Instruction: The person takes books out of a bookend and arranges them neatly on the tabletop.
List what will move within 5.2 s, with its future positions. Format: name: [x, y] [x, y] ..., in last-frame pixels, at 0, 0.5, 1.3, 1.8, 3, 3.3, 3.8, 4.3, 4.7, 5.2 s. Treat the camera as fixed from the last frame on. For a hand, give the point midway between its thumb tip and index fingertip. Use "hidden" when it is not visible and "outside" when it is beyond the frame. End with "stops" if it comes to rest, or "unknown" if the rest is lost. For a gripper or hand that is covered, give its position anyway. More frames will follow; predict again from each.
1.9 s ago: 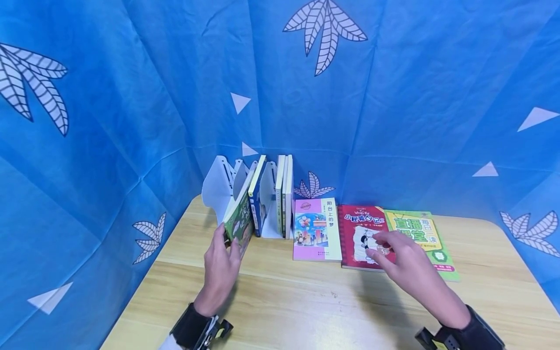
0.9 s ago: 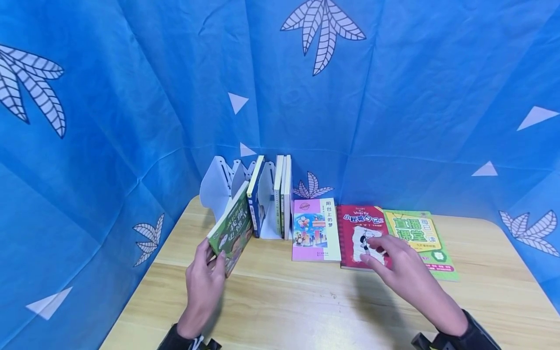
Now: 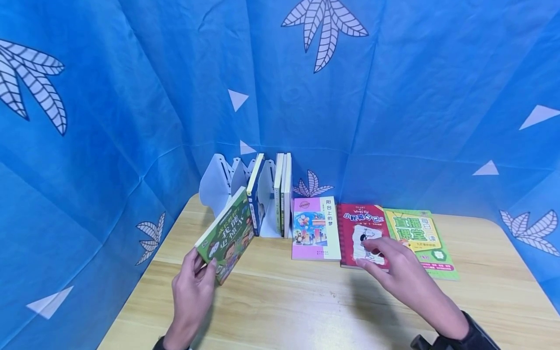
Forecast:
dark green picture book: [228, 236] [230, 240] [251, 250] [271, 256] [311, 284] [314, 283] [316, 285] [323, 287] [345, 276] [372, 270]
left hand: [203, 255] [201, 260] [220, 270] [233, 276] [268, 294] [270, 293] [272, 291] [275, 287] [271, 276] [255, 259]
right hand: [353, 254] [351, 256] [343, 260] [337, 264] [325, 275] [329, 274] [334, 278] [344, 278] [368, 274] [398, 275]

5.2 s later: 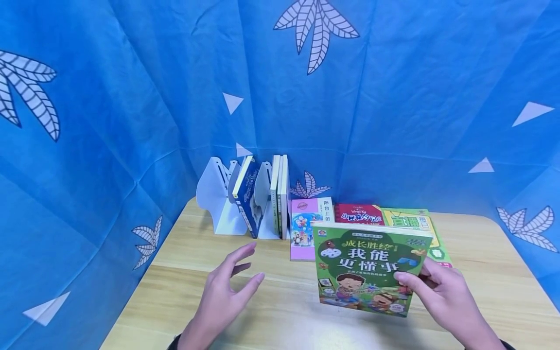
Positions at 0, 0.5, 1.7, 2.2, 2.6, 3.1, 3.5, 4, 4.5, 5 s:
dark green picture book: [368, 269] [395, 259] [424, 251] [437, 251] [450, 251] [463, 255] [469, 257] [474, 260] [488, 262] [494, 265]
left hand: [251, 260] [239, 249] [220, 230] [223, 223] [225, 216] [229, 210] [233, 204] [234, 201] [239, 203] [241, 204]
right hand: [395, 274] [426, 271] [453, 257] [473, 259] [481, 247] [490, 248] [495, 249] [502, 253] [521, 264] [535, 255]

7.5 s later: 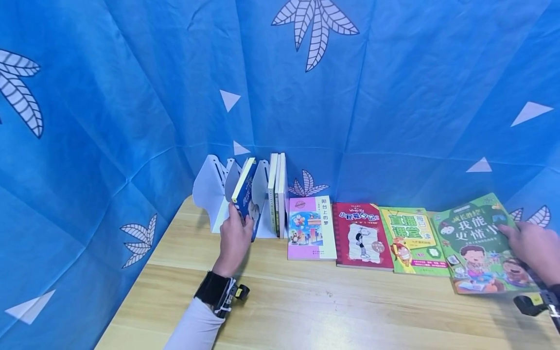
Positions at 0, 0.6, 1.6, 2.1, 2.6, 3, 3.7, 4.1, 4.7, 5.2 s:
dark green picture book: [483, 245] [477, 239] [473, 243] [472, 244] [472, 245] [477, 247] stops
blue Wimpy Kid book: [246, 196] [246, 201] [246, 205] [246, 206] [246, 206] [246, 207] [246, 208] [246, 210] [245, 213] [243, 218]
left hand: [239, 209] [237, 213] [236, 218] [237, 219] [237, 219] [237, 220] [236, 221] [235, 223] [233, 227] [229, 232]
right hand: [509, 234] [499, 231] [493, 244] unknown

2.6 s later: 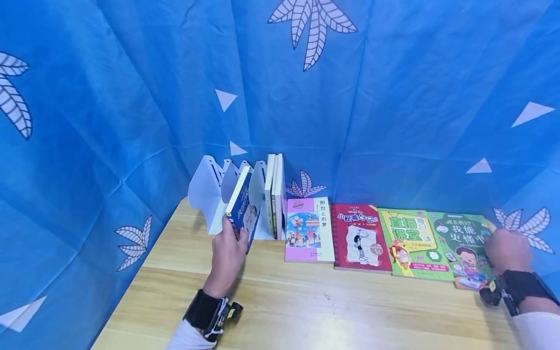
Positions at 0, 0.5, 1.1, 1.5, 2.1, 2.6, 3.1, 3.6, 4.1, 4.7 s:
blue Wimpy Kid book: [242, 208] [243, 209] [243, 210] [242, 212] [242, 215] [240, 220] [236, 225] [235, 227] [234, 236] [235, 245]
left hand: [233, 222] [233, 222] [233, 224] [231, 226] [229, 230] [226, 235] [222, 238] [219, 241] [217, 249] [218, 258]
right hand: [489, 245] [470, 236] [431, 225] [416, 228] [402, 235] [398, 239] [392, 240] [389, 243] [386, 247] [383, 250]

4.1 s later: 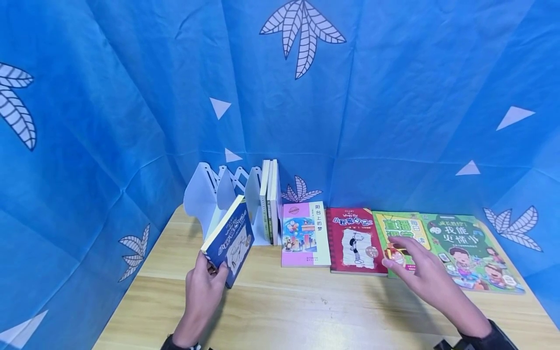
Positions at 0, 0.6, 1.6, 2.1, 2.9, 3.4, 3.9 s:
blue Wimpy Kid book: [230, 241] [232, 250] [244, 260] [252, 265] [270, 274] [286, 280] [301, 291]
left hand: [213, 255] [215, 264] [222, 276] [231, 278] [248, 286] [262, 293] [276, 301]
right hand: [381, 248] [377, 252] [368, 258] [362, 263] [353, 269] [345, 273] [337, 275]

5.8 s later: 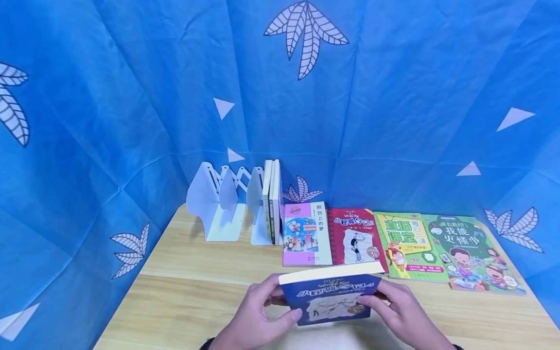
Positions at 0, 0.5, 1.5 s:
blue Wimpy Kid book: [331, 296] [346, 288] [391, 281]
left hand: [296, 296] [288, 281] [263, 236]
right hand: [351, 291] [368, 286] [413, 281]

